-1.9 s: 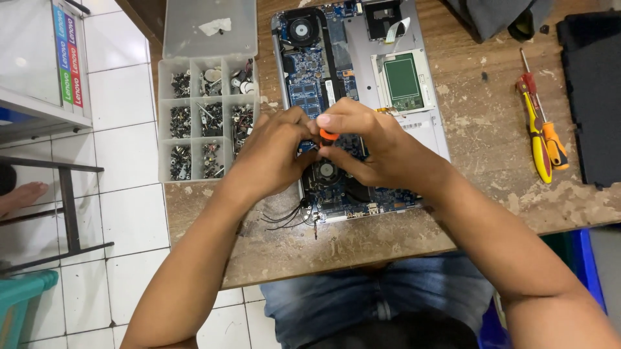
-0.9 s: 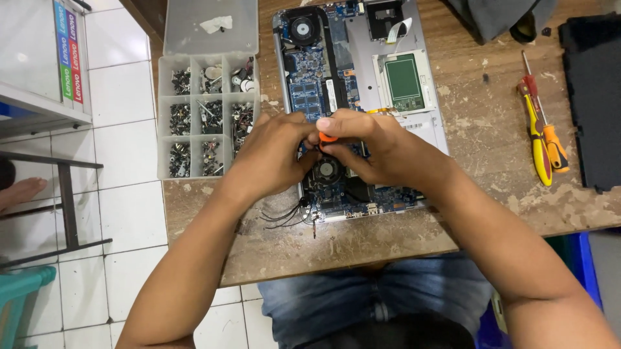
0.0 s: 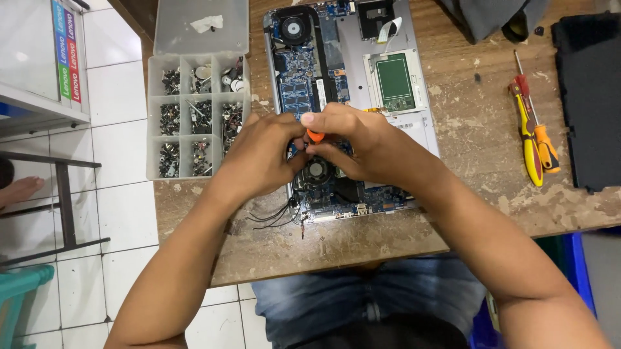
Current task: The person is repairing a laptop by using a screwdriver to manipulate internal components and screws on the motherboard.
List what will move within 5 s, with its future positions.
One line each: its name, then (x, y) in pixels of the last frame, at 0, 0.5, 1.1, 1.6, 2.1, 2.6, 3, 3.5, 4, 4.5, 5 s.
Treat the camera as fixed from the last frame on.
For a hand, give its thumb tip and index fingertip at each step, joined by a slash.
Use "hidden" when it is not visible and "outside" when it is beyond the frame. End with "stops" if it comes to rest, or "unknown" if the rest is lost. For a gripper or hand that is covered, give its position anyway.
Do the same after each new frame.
orange and black precision screwdriver: (314, 134) (314, 139) (344, 122) (340, 123) (345, 119) (336, 117) (333, 121) (327, 123) (314, 138) (330, 125) (332, 126)
left hand: (304, 160)/(305, 153) (302, 158)/(305, 152) (324, 171)/(318, 151) (309, 147)/(306, 142) (310, 148)/(307, 144) (307, 145)/(304, 144) (304, 151)/(302, 145) (307, 154)/(302, 147) (298, 150)/(300, 147) (296, 150)/(302, 144) (299, 151)/(306, 145)
right hand: (309, 150)/(303, 121) (316, 152)/(305, 124) (333, 143)/(337, 93) (334, 140)/(336, 101) (329, 137)/(342, 91) (326, 137)/(349, 84) (328, 140)/(345, 90) (321, 139)/(333, 96) (312, 152)/(306, 125) (319, 144)/(333, 101) (321, 143)/(331, 99)

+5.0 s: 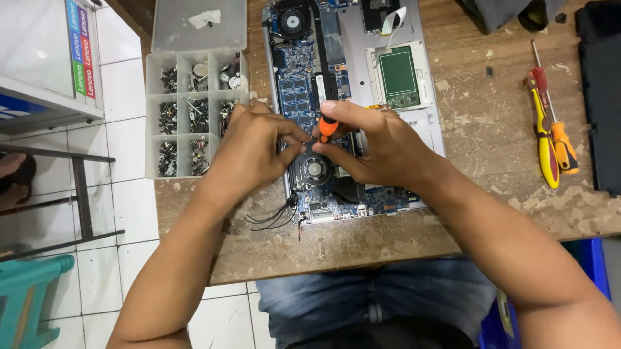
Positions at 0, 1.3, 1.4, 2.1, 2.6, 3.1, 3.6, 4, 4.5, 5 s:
orange and black precision screwdriver: (327, 127) (390, 68) (388, 68) (390, 77) (380, 84) (378, 88) (373, 93) (373, 94) (369, 100) (370, 99)
open silver laptop with exposed blue motherboard: (351, 101) (351, 98) (351, 99) (342, 70) (344, 53) stops
left hand: (297, 151)/(304, 145) (364, 226)/(382, 161) (364, 229)/(381, 161) (359, 188)/(353, 143) (348, 155)/(343, 147) (346, 157)/(340, 153) (345, 158)/(343, 152) (343, 152)/(342, 148) stops
right hand: (317, 144)/(324, 99) (369, 82)/(392, 40) (367, 84)/(391, 42) (364, 81)/(404, 36) (359, 88)/(405, 47) (357, 89)/(403, 50) (352, 101)/(394, 60) (344, 112)/(393, 62) (346, 120)/(389, 69) (342, 123)/(393, 71)

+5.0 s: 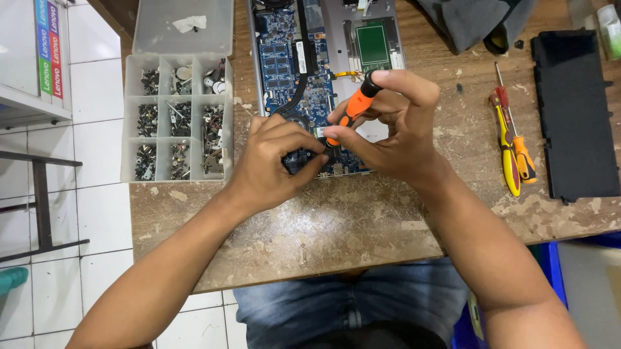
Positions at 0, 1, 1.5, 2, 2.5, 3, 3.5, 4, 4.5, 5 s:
orange and black precision screwdriver: (353, 109) (373, 105) (434, 103) (409, 121) (401, 123) (397, 126) (396, 136) (389, 138) stops
left hand: (329, 161)/(324, 154) (335, 181)/(356, 164) (328, 174)/(350, 156) (353, 178)/(367, 158) (351, 180)/(367, 159) (351, 180)/(371, 157) stops
right hand: (326, 131)/(376, 84) (348, 120)/(379, 72) (412, 120)/(461, 67) (389, 140)/(421, 98) (382, 142)/(415, 108) (376, 147)/(408, 111) (391, 154)/(401, 128) (377, 159)/(395, 123) (391, 153)/(401, 126) (393, 154)/(390, 135)

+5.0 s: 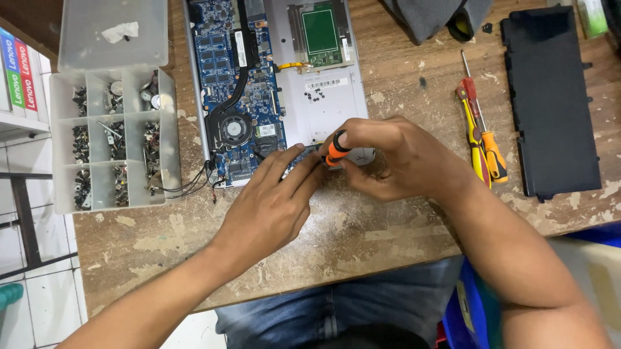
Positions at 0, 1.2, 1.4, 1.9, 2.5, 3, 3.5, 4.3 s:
orange and black precision screwdriver: (336, 149) (338, 149) (343, 144) (340, 147) (335, 145) (338, 146) (339, 151) (351, 136)
right hand: (342, 165)/(334, 146) (340, 165)/(343, 148) (330, 166)/(351, 137) (337, 164)/(350, 139) (339, 165)/(346, 132) (333, 168)/(345, 143) (334, 173)/(346, 151) (337, 152)/(367, 120)

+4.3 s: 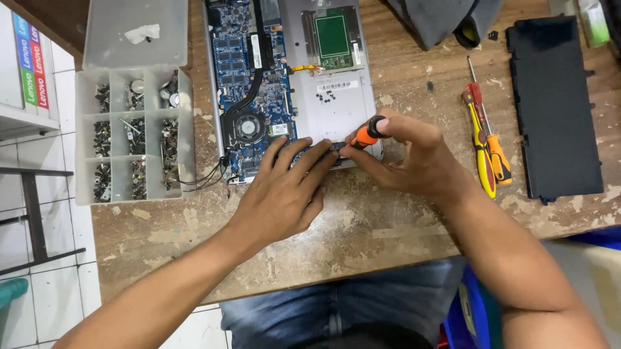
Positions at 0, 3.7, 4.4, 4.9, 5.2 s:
orange and black precision screwdriver: (364, 137) (373, 136) (383, 128) (366, 143) (362, 145)
right hand: (348, 152)/(380, 122) (348, 150)/(392, 135) (363, 147)/(409, 110) (350, 159)/(379, 125) (352, 162)/(377, 129)

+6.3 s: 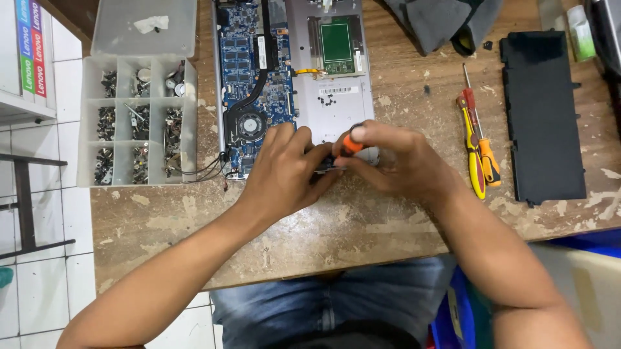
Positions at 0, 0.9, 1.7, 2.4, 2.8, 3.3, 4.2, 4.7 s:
orange and black precision screwdriver: (351, 143) (369, 109) (371, 104) (379, 99) (378, 100) (374, 107) (349, 120) (324, 102)
tiny black screw: hidden hidden hidden hidden hidden (327, 156) (297, 151) (285, 145)
left hand: (335, 173)/(329, 151) (353, 200)/(343, 186) (357, 194)/(344, 143) (358, 197)/(342, 139) (355, 193)/(339, 145) (337, 167)/(329, 150) (298, 159)/(295, 147) (288, 153)/(291, 140)
right hand: (339, 162)/(352, 130) (352, 125)/(388, 68) (355, 119)/(391, 67) (356, 110)/(398, 62) (355, 110)/(399, 61) (353, 117)/(398, 62) (322, 117)/(367, 99) (304, 91)/(336, 74)

